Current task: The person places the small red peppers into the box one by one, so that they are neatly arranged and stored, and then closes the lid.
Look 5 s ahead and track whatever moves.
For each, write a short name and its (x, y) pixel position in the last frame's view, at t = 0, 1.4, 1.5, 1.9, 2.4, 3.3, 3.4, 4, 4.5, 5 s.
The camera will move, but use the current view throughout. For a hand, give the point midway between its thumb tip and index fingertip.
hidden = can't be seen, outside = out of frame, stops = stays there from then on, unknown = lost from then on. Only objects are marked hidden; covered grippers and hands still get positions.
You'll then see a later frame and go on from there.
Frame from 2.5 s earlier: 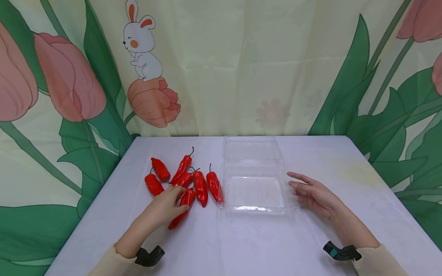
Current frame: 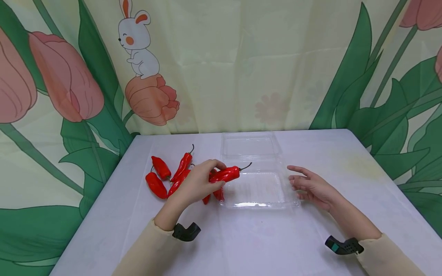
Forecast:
red chili pepper: (224, 176) (245, 184) (246, 185) (247, 187) (248, 192) (249, 195) (249, 196) (245, 195) stops
left hand: (227, 178) (249, 187) (249, 188) (252, 190) (252, 195) (251, 194) (251, 194) (248, 189) (235, 179) (216, 174)

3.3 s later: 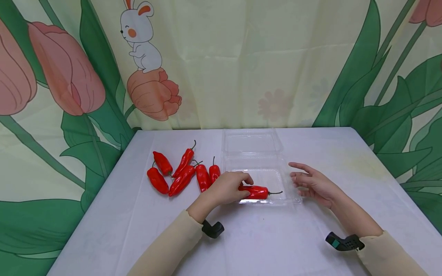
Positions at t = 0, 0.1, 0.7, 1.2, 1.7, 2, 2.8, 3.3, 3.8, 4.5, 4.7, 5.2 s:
left hand: (254, 191) (254, 191) (251, 186) (238, 176) (219, 170) (209, 170) (187, 175) (173, 178) (159, 177) (152, 179) (150, 178) (148, 176)

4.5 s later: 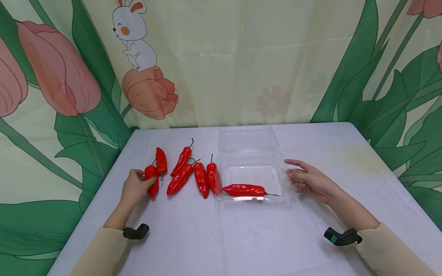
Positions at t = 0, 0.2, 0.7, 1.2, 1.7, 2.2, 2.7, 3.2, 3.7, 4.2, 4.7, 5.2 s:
red chili pepper: (152, 182) (150, 181) (148, 179) (147, 175) (151, 168) (159, 164) (171, 162) (183, 160) (193, 158) (206, 157) (215, 157) (224, 157)
left hand: (149, 178) (148, 178) (146, 176) (145, 172) (149, 166) (157, 164) (168, 163) (181, 161) (192, 159) (203, 159) (213, 158) (221, 158)

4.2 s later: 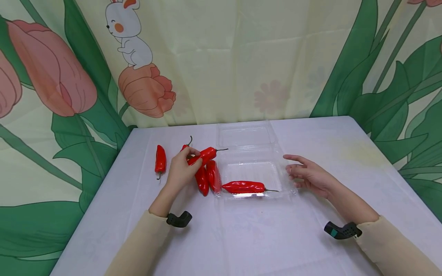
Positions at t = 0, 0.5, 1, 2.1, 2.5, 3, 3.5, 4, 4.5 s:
red chili pepper: (203, 156) (212, 156) (220, 155) (236, 157) (240, 160) (244, 165) (246, 170) (247, 176) (246, 177)
left hand: (202, 157) (211, 156) (219, 155) (236, 158) (240, 160) (246, 165) (247, 171) (248, 177) (248, 176)

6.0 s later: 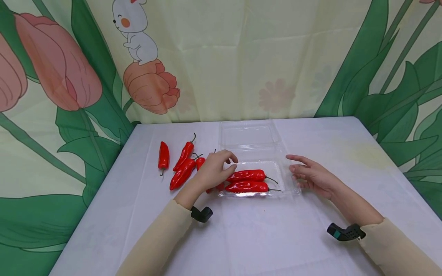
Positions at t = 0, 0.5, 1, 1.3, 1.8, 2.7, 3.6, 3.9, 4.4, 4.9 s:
left hand: (239, 166) (229, 163) (217, 164) (211, 165) (201, 164) (186, 162) (168, 159) (166, 160) stops

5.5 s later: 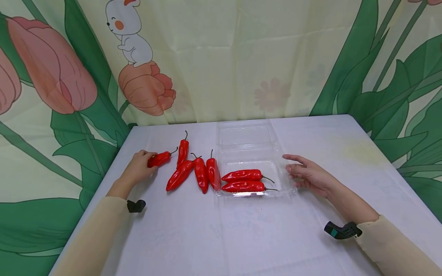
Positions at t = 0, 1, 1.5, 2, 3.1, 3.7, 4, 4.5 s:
red chili pepper: (160, 159) (158, 157) (163, 154) (175, 150) (190, 151) (206, 149) (210, 149) (217, 150)
left hand: (158, 162) (158, 160) (162, 158) (172, 155) (189, 154) (205, 152) (209, 152) (217, 152)

